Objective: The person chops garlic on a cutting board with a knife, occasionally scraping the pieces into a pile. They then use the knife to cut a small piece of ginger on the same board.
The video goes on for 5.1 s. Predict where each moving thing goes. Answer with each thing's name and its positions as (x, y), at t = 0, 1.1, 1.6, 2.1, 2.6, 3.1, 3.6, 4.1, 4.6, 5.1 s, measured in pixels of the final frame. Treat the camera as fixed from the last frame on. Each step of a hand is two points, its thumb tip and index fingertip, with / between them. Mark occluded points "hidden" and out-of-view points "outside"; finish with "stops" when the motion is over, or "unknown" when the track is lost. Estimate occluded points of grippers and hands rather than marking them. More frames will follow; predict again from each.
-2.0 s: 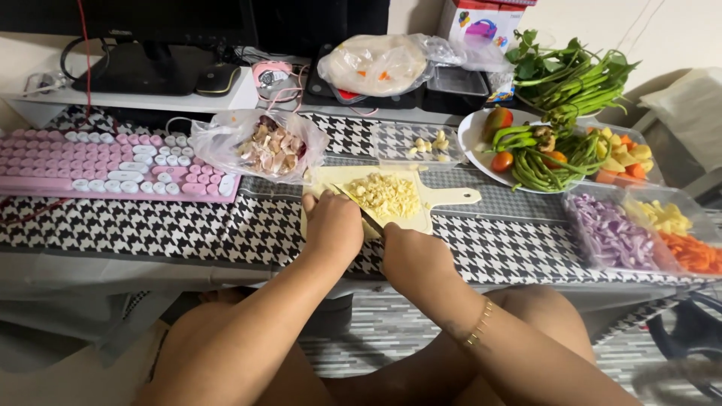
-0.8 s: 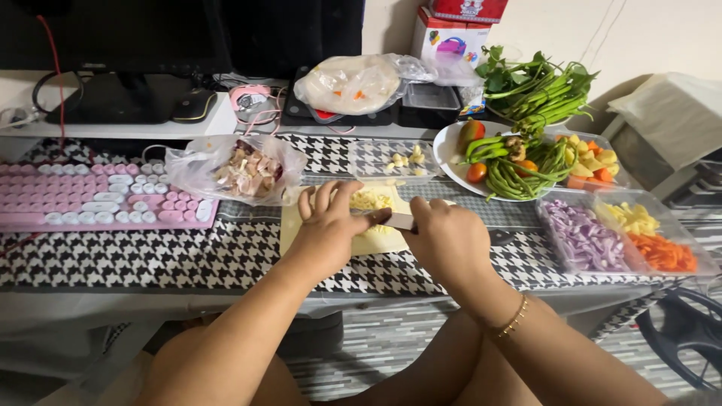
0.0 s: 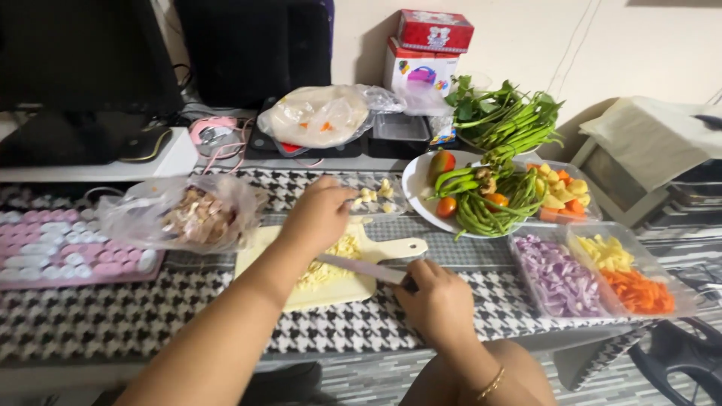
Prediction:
kitchen knife with black handle: (375, 271) (380, 276) (382, 275) (385, 277) (372, 270) (346, 296) (324, 314) (300, 312) (297, 309) (294, 309)
clear plastic garlic container: (370, 195) (360, 207) (357, 206) (355, 204) (363, 204) stops
left hand: (347, 206)/(355, 195) (384, 208)/(387, 200) (391, 202)/(397, 197) (399, 202)/(392, 200) (327, 196)/(322, 188) (264, 294)/(262, 284) (263, 298)/(266, 295) (266, 293)/(269, 293) (276, 300)/(284, 288) (273, 301)/(283, 289)
right hand: (398, 289)/(411, 279) (392, 292)/(409, 283) (393, 289)/(408, 280) (393, 290)/(409, 281) (397, 291)/(411, 278) (363, 320)/(388, 323) (339, 337)/(364, 340) (324, 335)/(335, 344) stops

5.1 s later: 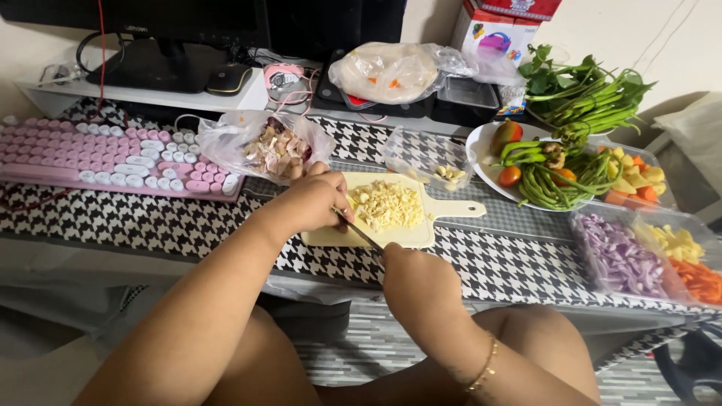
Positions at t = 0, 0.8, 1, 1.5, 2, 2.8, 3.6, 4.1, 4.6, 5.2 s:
kitchen knife with black handle: (365, 237) (397, 236) (403, 253) (387, 240) (387, 228) (377, 238) (362, 226) stops
left hand: (340, 231)/(349, 222) (347, 218)/(344, 215) (340, 212)/(337, 208) (344, 223)/(345, 218) (344, 225)/(344, 222) (344, 219)/(346, 222) (341, 217)/(346, 216) stops
right hand: (391, 262)/(396, 269) (420, 261)/(436, 268) (417, 269)/(443, 266) (397, 249)/(421, 240) (403, 235)/(421, 225) (395, 270)/(403, 270) (380, 265)/(384, 263) stops

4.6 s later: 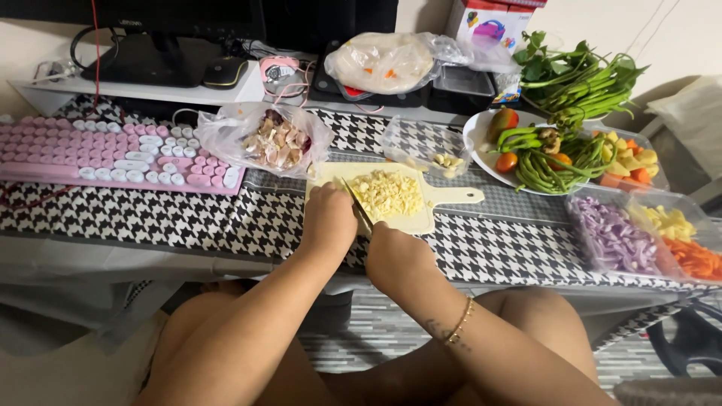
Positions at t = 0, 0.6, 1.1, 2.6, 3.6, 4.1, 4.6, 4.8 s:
kitchen knife with black handle: (362, 212) (361, 217) (361, 217) (447, 197) (465, 208) (453, 202) (388, 228) (375, 235)
clear plastic garlic container: (425, 147) (425, 147) (425, 147) (425, 147) (418, 161) (433, 156) stops
peeled garlic clove: hidden hidden hidden hidden hidden (433, 141) (400, 168) (386, 179)
left hand: (343, 209)/(346, 207) (345, 209)/(346, 206) (339, 208)/(342, 207) (373, 193)/(400, 179) (461, 166)/(462, 163) (429, 141)/(431, 138) (304, 186)/(306, 182) (308, 196)/(310, 195)
right hand: (381, 250)/(384, 247) (381, 254)/(386, 249) (382, 256)/(386, 253) (461, 214)/(479, 201) (473, 222)/(489, 209) (479, 220)/(492, 205) (406, 254)/(421, 255) (394, 257)/(404, 261)

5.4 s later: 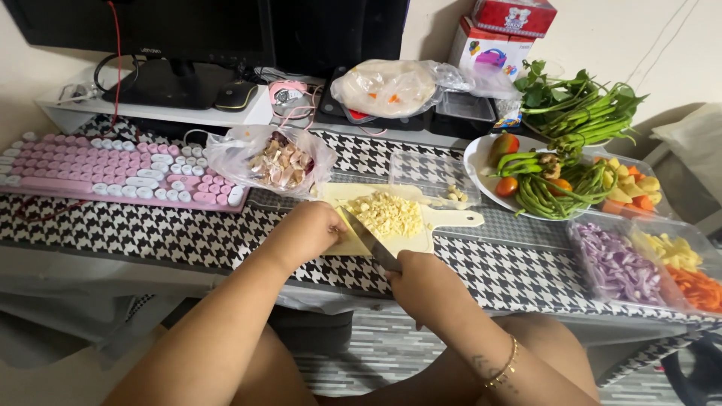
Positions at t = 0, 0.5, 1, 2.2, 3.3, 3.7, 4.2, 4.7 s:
kitchen knife with black handle: (376, 245) (367, 247) (362, 244) (352, 233) (350, 240) (390, 230) (396, 251) (397, 268)
peeled garlic clove: (343, 233) (348, 229) hidden hidden hidden (356, 231) (360, 236) (366, 239)
left hand: (335, 235)/(344, 228) (342, 232)/(342, 233) (336, 233)/(342, 231) (337, 231)/(341, 228) (334, 229)/(340, 227) (336, 232)/(361, 226) (351, 240)/(358, 235) (364, 240)/(360, 241)
right hand: (390, 272)/(405, 283) (385, 276)/(394, 289) (375, 276)/(382, 289) (374, 267)/(374, 274) (359, 265)/(368, 272) (402, 257)/(408, 270) (416, 283)/(427, 291) (425, 306)/(430, 311)

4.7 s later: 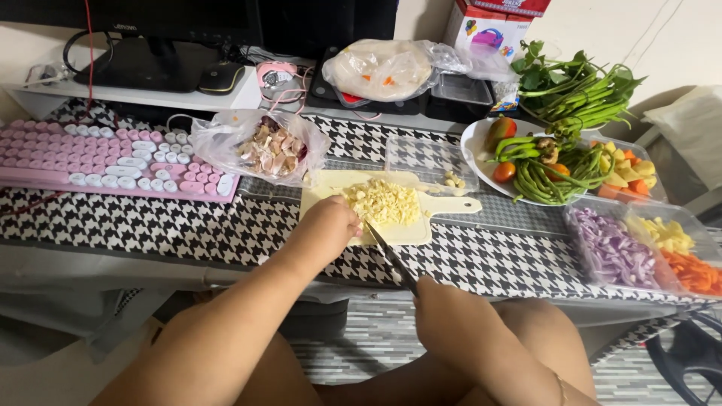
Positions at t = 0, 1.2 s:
kitchen knife with black handle: (394, 259) (364, 235)
left hand: (358, 231)/(355, 232) (338, 217)/(339, 217)
right hand: (422, 298)/(428, 303) (389, 265)/(392, 271)

